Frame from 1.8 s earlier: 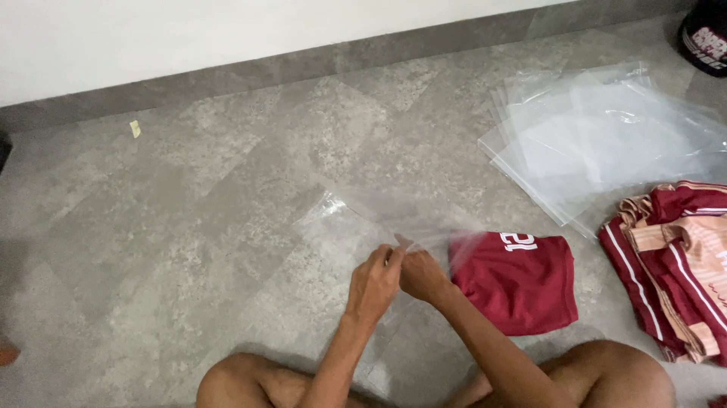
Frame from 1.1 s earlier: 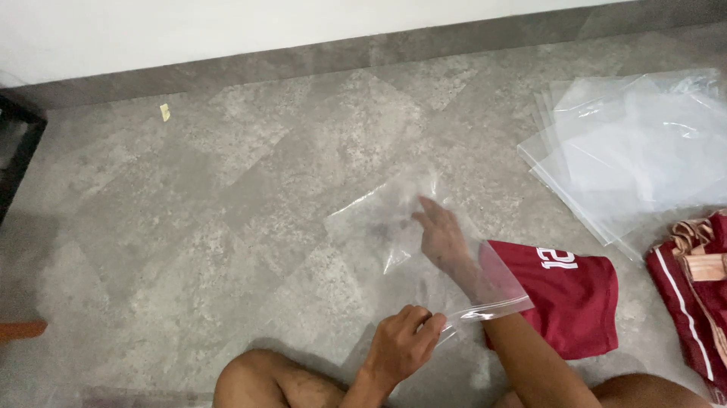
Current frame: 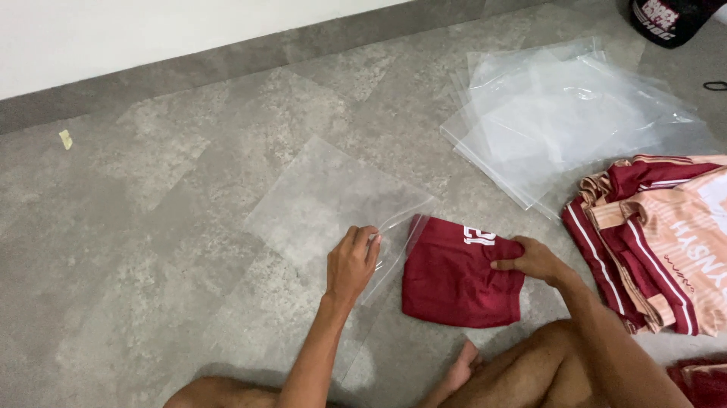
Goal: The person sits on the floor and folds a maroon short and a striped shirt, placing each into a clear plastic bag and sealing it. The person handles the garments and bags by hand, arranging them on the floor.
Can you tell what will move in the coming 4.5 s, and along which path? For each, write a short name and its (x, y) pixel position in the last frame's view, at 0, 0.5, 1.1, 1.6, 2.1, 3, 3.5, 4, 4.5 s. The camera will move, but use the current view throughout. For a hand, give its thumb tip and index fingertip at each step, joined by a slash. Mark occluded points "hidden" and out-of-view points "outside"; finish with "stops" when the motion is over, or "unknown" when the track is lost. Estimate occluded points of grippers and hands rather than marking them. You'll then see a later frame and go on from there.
clear plastic zip bag: (338, 215) (334, 221) (365, 203) (371, 185) (382, 206) (379, 200) (386, 197) (375, 226) (367, 228)
maroon shorts with number 12: (461, 274) (482, 307) (421, 304) (407, 283) (406, 276) (410, 241) (407, 236) (399, 235) (388, 243)
left hand: (379, 236)/(377, 233) (382, 240)/(379, 235) (385, 268)/(400, 259) (359, 275)/(371, 264) (358, 268)/(362, 268) (398, 243)/(401, 237) (362, 253)/(346, 242) (380, 305)/(368, 296) (431, 245)/(439, 227)
right hand: (490, 266)/(503, 245) (498, 294)/(474, 273) (429, 271)/(408, 229) (417, 246)/(423, 230) (407, 271)/(427, 247) (378, 267)/(371, 237) (372, 247)/(370, 224) (365, 249)/(363, 224) (360, 259)/(358, 229)

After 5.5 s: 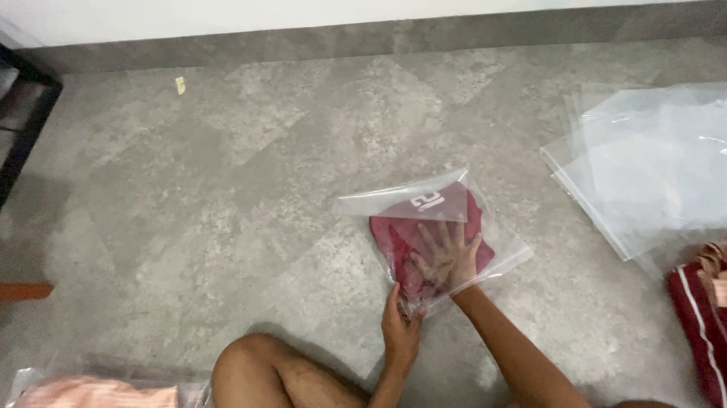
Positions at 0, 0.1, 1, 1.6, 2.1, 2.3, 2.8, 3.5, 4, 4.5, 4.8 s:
clear plastic zip bag: (432, 236) (434, 234) (443, 249) (428, 244) (423, 248) (420, 249) (441, 240) (448, 252) stops
maroon shorts with number 12: (429, 238) (431, 228) (427, 237) (407, 229) (398, 212) (395, 212) (404, 211) (427, 212) stops
left hand: (422, 305)/(397, 283) (421, 308)/(398, 283) (414, 320)/(413, 289) (401, 295)/(383, 278) (398, 307)/(384, 291) (400, 312)/(390, 298) (434, 319)/(435, 314) (412, 334)/(409, 328) (413, 342)/(408, 327) (424, 343)/(416, 332) (421, 347)/(406, 323)
right hand: (413, 256)/(422, 222) (410, 243)/(420, 209) (420, 260)/(418, 231) (403, 262)/(397, 235) (410, 238)/(406, 214) (413, 240)/(419, 212) (442, 257)/(439, 233) (437, 362)/(437, 365) (426, 336)/(431, 341) (438, 337)/(438, 340) (449, 332)/(447, 336)

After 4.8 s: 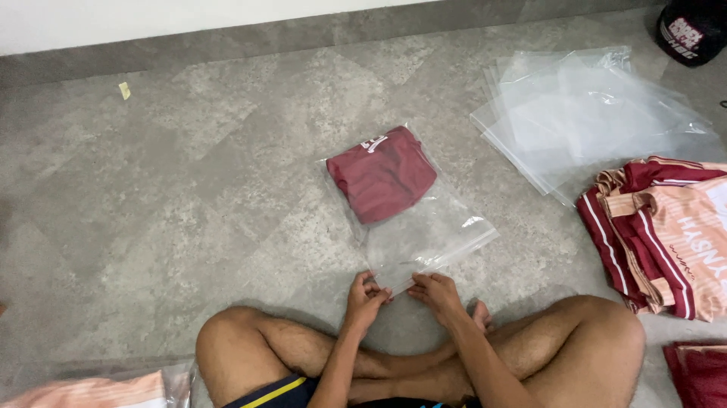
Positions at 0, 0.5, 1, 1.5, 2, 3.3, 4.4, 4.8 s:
clear plastic zip bag: (406, 206) (404, 202) (391, 168) stops
maroon shorts with number 12: (381, 175) (381, 172) (375, 151) (362, 135) stops
left hand: (390, 289)/(375, 274) (392, 278)/(387, 274) (378, 216)/(370, 213) (375, 230)/(376, 239) (375, 238)/(377, 248) stops
right hand: (412, 273)/(412, 279) (415, 258)/(414, 265) (392, 193)/(395, 197) (402, 216)/(404, 226) (407, 219)/(408, 226) (432, 207)/(430, 212) (455, 193)/(454, 199) (465, 183)/(462, 189)

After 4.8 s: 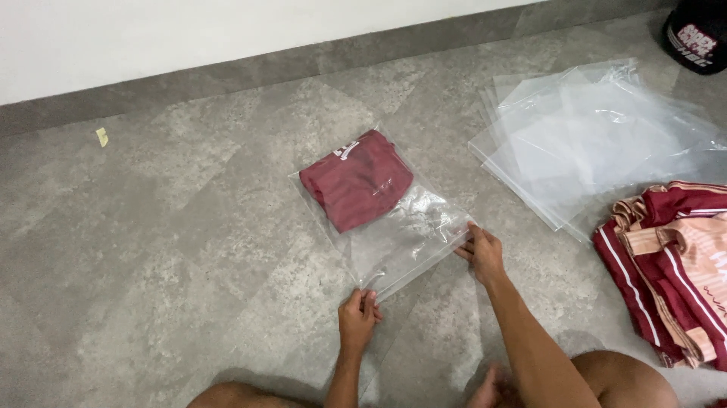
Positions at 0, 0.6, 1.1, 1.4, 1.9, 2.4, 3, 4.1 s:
clear plastic zip bag: (382, 211) (415, 225) (442, 209) (446, 207) (382, 215) outside outside hidden
maroon shorts with number 12: (356, 180) (374, 211) (433, 232) (437, 230) (402, 220) outside outside hidden
left hand: (374, 294)/(376, 300) (455, 353)/(451, 355) (443, 329)/(430, 294) (402, 239)/(370, 222) (360, 250)/(349, 237) outside outside (408, 343)/(412, 331)
right hand: (466, 226)/(464, 232) (413, 302)/(407, 278) (488, 251)/(502, 263) (465, 251)/(483, 245) (430, 224)/(418, 196) outside/(4, 391) outside (468, 250)/(487, 228)

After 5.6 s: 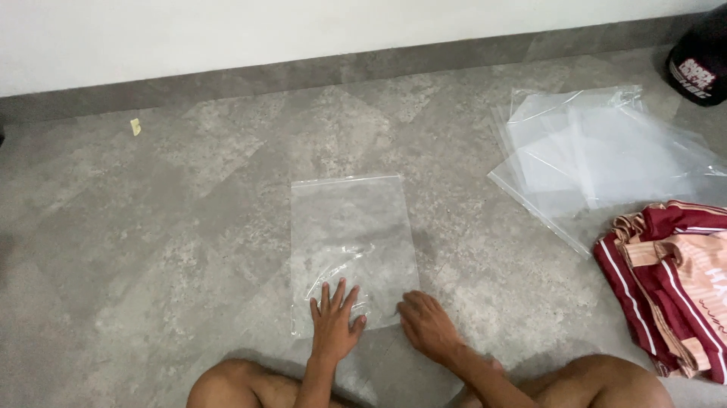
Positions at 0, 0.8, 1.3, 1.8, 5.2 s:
clear plastic zip bag: (353, 254) (332, 255) (313, 329) stops
peach striped jersey with maroon trim: (699, 283) (699, 283) (699, 283) (699, 283) (423, 242)
left hand: (364, 315)/(355, 287) (356, 310)/(353, 297) (355, 309)/(350, 293) (357, 309)/(351, 292) (192, 171)/(182, 167)
right hand: (404, 319)/(400, 301) (450, 277)/(451, 262) (671, 302)/(675, 298) (657, 305)/(677, 293) outside

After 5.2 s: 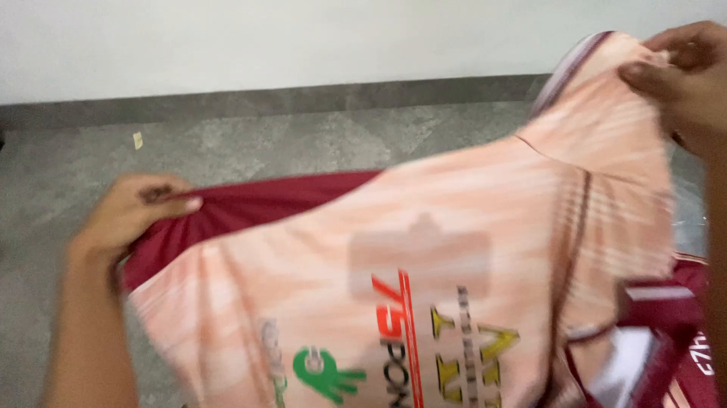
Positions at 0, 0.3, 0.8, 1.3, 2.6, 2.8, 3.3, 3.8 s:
peach striped jersey with maroon trim: (420, 289) (365, 287) (356, 265) (375, 275) (370, 269) (369, 262) (366, 256) (371, 261)
left hand: (198, 208)/(189, 204) (285, 250)/(274, 228) (278, 356)/(268, 320) (276, 388)/(273, 381) (247, 367)/(257, 368) (249, 342)/(263, 338) (241, 328)/(212, 330) (224, 332)/(220, 338)
right hand: (603, 62)/(621, 54) (481, 199)/(479, 189) (460, 360)/(459, 318) (497, 393)/(485, 346) (501, 341)/(486, 348) (491, 287)/(480, 293) (479, 270)/(494, 276) (519, 315)/(524, 318)

